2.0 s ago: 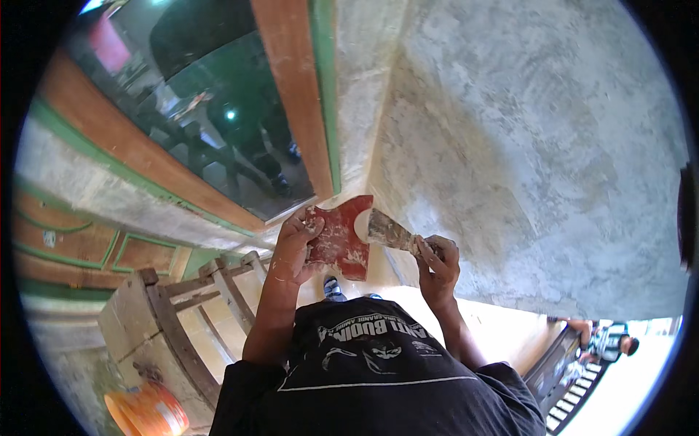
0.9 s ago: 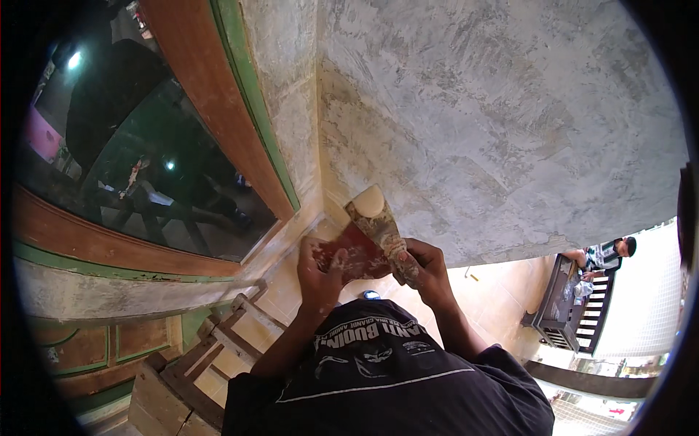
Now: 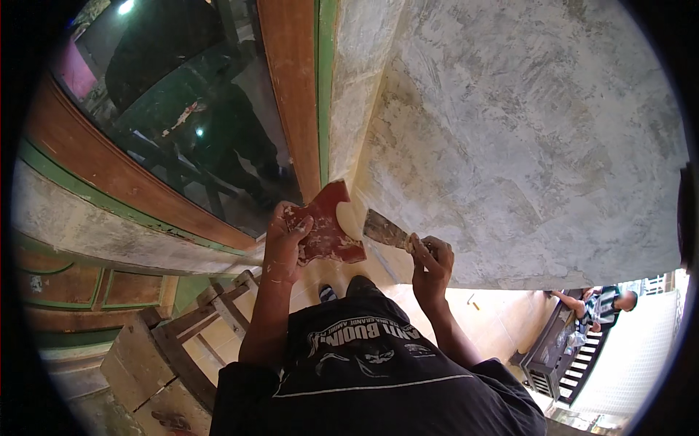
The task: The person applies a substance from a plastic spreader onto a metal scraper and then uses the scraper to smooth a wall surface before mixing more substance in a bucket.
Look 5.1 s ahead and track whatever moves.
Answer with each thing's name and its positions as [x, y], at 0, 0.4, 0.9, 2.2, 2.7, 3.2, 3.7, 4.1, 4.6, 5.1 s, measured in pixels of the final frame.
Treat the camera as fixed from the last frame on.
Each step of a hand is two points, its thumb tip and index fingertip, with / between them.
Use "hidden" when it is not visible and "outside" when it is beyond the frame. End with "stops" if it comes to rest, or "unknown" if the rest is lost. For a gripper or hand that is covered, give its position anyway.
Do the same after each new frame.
red plastic spreader: [328, 227] [312, 196] [366, 196] [374, 231] [363, 205] [396, 233] [397, 251] [377, 227] [384, 222] [408, 246]
metal scraper: [394, 234] [391, 226] [402, 224] [417, 227] [430, 231] [430, 239] [411, 231] [426, 229] [425, 237] [436, 227]
left hand: [312, 218]/[303, 210] [294, 198]/[281, 196] [353, 209]/[341, 204] [361, 217]/[351, 209] [348, 203]/[333, 202] [392, 247]/[380, 244] [383, 240]/[373, 235] [361, 219]/[350, 213] [376, 235]/[360, 237] [394, 244]/[386, 242]
right hand: [415, 254]/[412, 238] [414, 242]/[404, 250] [423, 237]/[415, 251] [438, 243]/[439, 226] [452, 248]/[439, 258] [450, 251]/[439, 263] [429, 250]/[430, 232] [446, 245]/[447, 228] [446, 252]/[440, 264] [447, 247]/[434, 250]

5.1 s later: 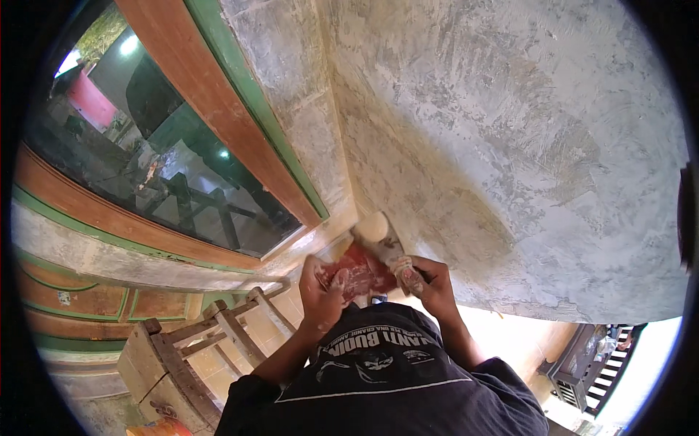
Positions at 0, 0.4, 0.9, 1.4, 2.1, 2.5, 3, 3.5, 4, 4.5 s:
red plastic spreader: [357, 271] [333, 264] [312, 243] [349, 261] [365, 280] [369, 277] [350, 262] [334, 244] [348, 181] [364, 186]
metal scraper: [389, 251] [382, 258] [392, 271] [391, 276] [401, 250] [401, 248] [400, 275] [422, 274] [422, 268] [439, 262]
left hand: [341, 270]/[332, 268] [316, 255]/[311, 244] [294, 244]/[282, 249] [335, 276]/[327, 273] [345, 288]/[341, 273] [349, 283]/[342, 267] [332, 260]/[327, 245] [318, 246]/[323, 238] [357, 196]/[347, 186] [376, 200]/[361, 190]
right hand: [400, 272]/[390, 274] [407, 271]/[404, 257] [411, 287]/[403, 297] [408, 290]/[399, 299] [391, 292]/[390, 269] [384, 298]/[383, 281] [416, 307]/[396, 296] [443, 299]/[423, 298] [440, 291]/[417, 289] [452, 288]/[435, 285]

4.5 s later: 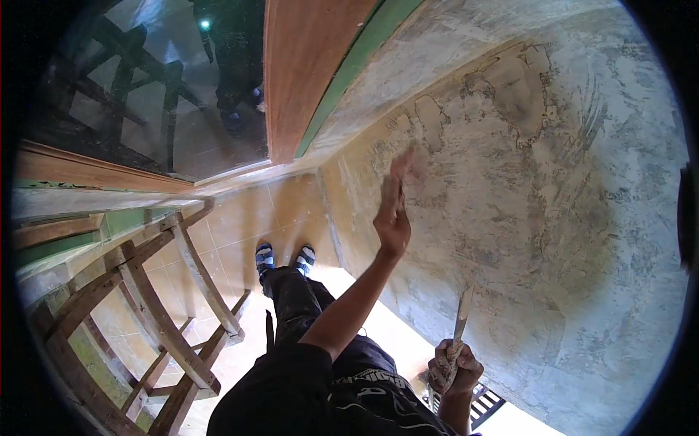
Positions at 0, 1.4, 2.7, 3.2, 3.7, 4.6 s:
red plastic spreader: [401, 170] [417, 319] [372, 345] [382, 383] [347, 340] [357, 146]
metal scraper: [460, 326] [441, 331] [441, 345] [429, 330] [400, 374] [415, 342]
left hand: [404, 196]/[395, 175] [386, 327]/[386, 331] [325, 336]/[324, 322] [343, 380]/[336, 358] [318, 332]/[315, 311] [354, 166]/[350, 153]
right hand: [464, 361]/[447, 350] [453, 356]/[428, 353] [413, 393]/[392, 361] [381, 372]/[382, 354] [401, 406]/[375, 388] [413, 365]/[399, 362]

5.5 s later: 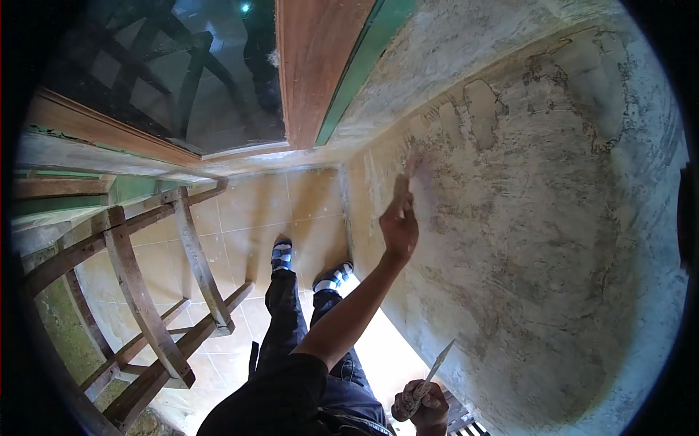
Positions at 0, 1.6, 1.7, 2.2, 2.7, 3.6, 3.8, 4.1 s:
red plastic spreader: [411, 170] [350, 398] [353, 417] [326, 404] [306, 242] [397, 193] [385, 161] [404, 193]
metal scraper: [435, 368] [429, 371] [409, 366] [404, 394] [397, 361] [406, 352] [410, 352] [411, 356]
left hand: [409, 197]/[399, 176] [289, 391]/[307, 364] [298, 413]/[313, 378] [268, 395]/[279, 364] [278, 233]/[298, 224] [401, 207]/[401, 185] [393, 190]/[393, 177] [408, 212]/[400, 190]
right hand: [425, 397]/[408, 389] [412, 406]/[407, 384] [396, 389]/[411, 367] [398, 427]/[370, 407] [402, 398]/[371, 381] [413, 376]/[386, 368] stops

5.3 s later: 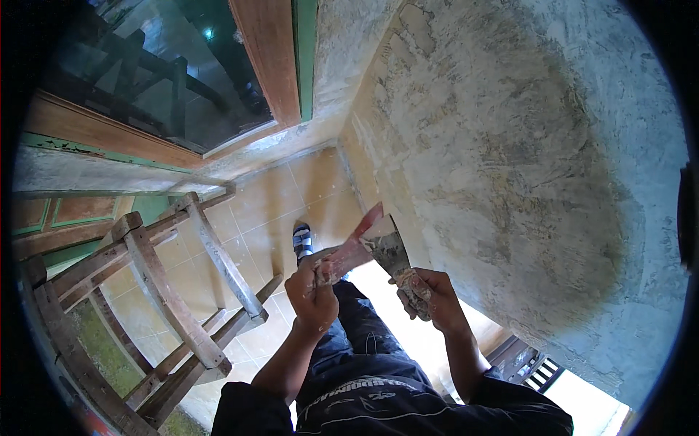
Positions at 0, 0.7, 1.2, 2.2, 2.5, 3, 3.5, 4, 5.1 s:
red plastic spreader: [352, 246] [347, 266] [340, 261] [382, 130] [398, 146] [398, 147] [405, 160] [382, 180] [367, 249]
metal scraper: [394, 257] [406, 240] [396, 259] [425, 270] [424, 274] [436, 282] [437, 288] [443, 273] [431, 251]
left hand: [322, 261]/[328, 258] [311, 258]/[322, 256] [308, 249]/[318, 240] [390, 153]/[384, 140] [404, 167]/[402, 151] [406, 165]/[403, 154] [402, 165]/[396, 153] [373, 197]/[372, 188] [332, 253]/[334, 249]
right hand: [411, 277]/[394, 284] [412, 270]/[398, 269] [414, 274]/[413, 255] [423, 289]/[416, 291] [424, 294]/[416, 295] [435, 301]/[426, 305] [437, 307]/[428, 310] [446, 292]/[433, 294] [442, 277]/[424, 284]

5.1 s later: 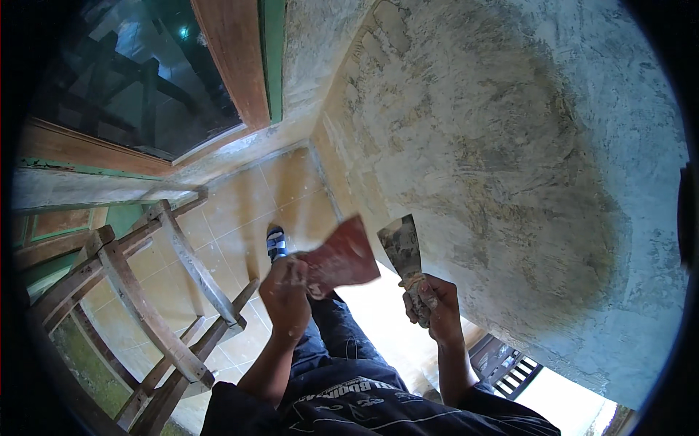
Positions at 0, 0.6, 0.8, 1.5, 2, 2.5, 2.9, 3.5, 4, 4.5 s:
red plastic spreader: [341, 259] [344, 280] [340, 279] [351, 170] [375, 161] [397, 183] [341, 270] outside outside outside
metal scraper: [407, 259] [402, 259] [385, 276] [420, 285] [430, 294] [444, 309] [438, 317] [403, 418] outside outside
left hand: [305, 265]/[307, 260] [304, 268]/[315, 263] [300, 262]/[312, 259] [356, 195]/[352, 183] [385, 194]/[381, 180] [401, 214]/[396, 195] [304, 289]/[311, 279] outside outside outside
right hand: [419, 285]/[401, 293] [403, 289]/[397, 281] [397, 297]/[399, 273] [419, 311]/[421, 294] [428, 313]/[425, 310] [440, 330]/[436, 322] [446, 341]/[430, 337] [433, 435]/[401, 418] outside outside

